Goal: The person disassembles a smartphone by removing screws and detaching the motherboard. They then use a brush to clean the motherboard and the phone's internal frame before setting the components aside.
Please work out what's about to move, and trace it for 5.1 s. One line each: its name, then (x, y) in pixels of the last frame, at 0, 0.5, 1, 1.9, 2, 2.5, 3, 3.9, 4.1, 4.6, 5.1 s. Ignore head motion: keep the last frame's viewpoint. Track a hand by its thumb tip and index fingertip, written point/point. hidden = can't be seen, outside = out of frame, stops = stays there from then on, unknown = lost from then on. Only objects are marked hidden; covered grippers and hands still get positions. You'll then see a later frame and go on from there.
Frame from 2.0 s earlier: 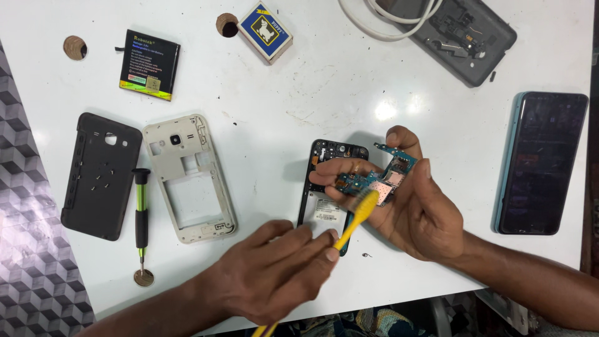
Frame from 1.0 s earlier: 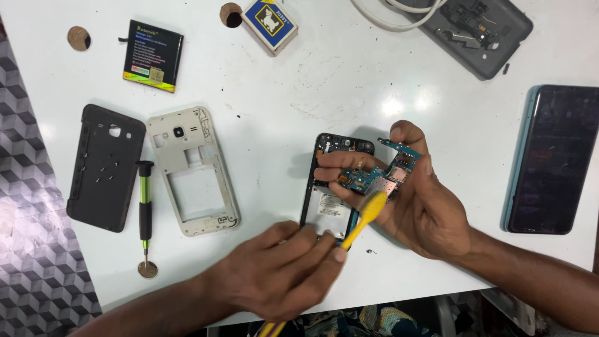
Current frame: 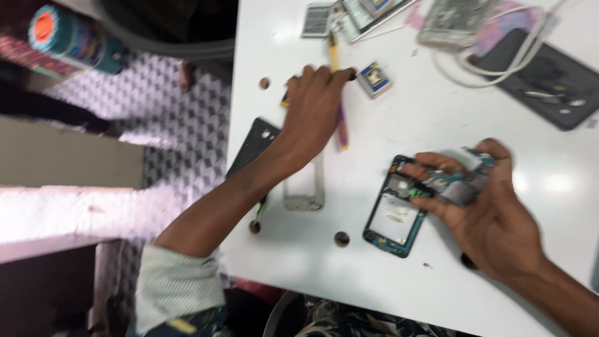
yellow and purple toothbrush: (339, 94) (367, 93) stops
green and black screwdriver: (263, 200) (263, 200) (258, 180) (407, 259) (413, 263) (413, 258) (420, 252) (422, 255) stops
blue phone motherboard: (461, 182) (475, 185) (464, 186) (475, 194) (473, 194) (472, 195) (474, 199) stops
left hand: (332, 100)/(351, 67) (274, 170)/(265, 159) (274, 186)/(263, 181) (416, 242)/(429, 225) (420, 244)/(426, 221) (416, 228)/(426, 213) (418, 215)/(422, 200) (417, 210)/(423, 195) (412, 216)/(420, 200) (415, 213)/(423, 201) (416, 216)/(422, 205)
right hand: (502, 162)/(471, 144) (514, 162)/(488, 144) (493, 179)/(479, 154) (454, 201)/(479, 154) (454, 202)/(473, 155) (457, 205)/(454, 182) (455, 205)/(454, 164) (457, 208)/(451, 171) stops

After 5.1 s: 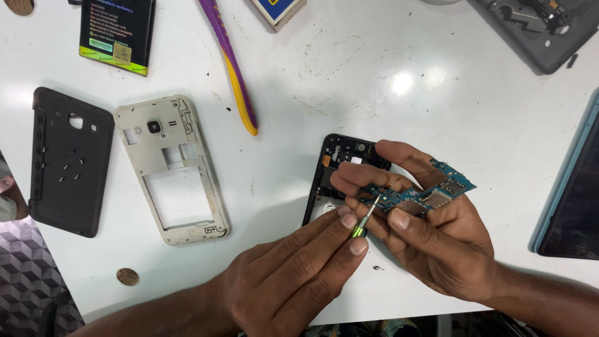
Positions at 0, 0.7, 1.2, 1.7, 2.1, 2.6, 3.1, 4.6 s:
blue phone motherboard: (417, 196) (417, 195) (417, 195) (415, 194) (414, 193) (408, 194) (411, 191) (404, 191)
left hand: (346, 253)/(354, 236) (346, 248)/(351, 229) (347, 248)/(353, 232) (345, 244)/(351, 227) (347, 251)/(351, 229) (353, 254)/(355, 233) (348, 260)/(352, 242) (365, 251)/(362, 231)
right hand: (396, 210)/(378, 146) (397, 209)/(378, 147) (396, 209)/(377, 148) (396, 209)/(375, 148) (395, 206)/(375, 144) (390, 211)/(362, 148) (391, 206)/(366, 145) (388, 206)/(360, 147)

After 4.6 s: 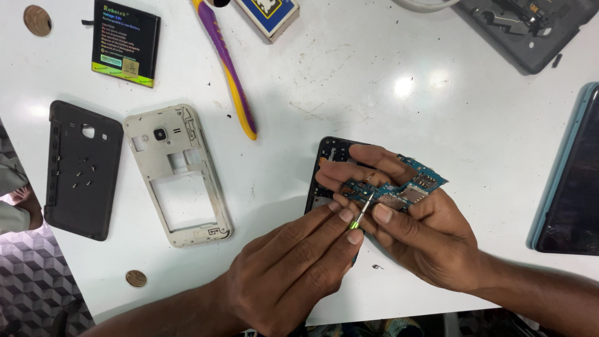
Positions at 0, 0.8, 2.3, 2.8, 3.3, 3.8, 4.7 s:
left hand: (357, 248)/(353, 229) (354, 246)/(351, 230) (349, 249)/(351, 234) (344, 248)/(343, 232) (347, 252)/(345, 233) (346, 258)/(342, 232) (351, 260)/(348, 239)
right hand: (379, 205)/(353, 150) (376, 207)/(348, 155) (377, 205)/(348, 153) (395, 192)/(354, 150) (398, 191)/(357, 150) (397, 192)/(357, 151) (392, 197)/(354, 154)

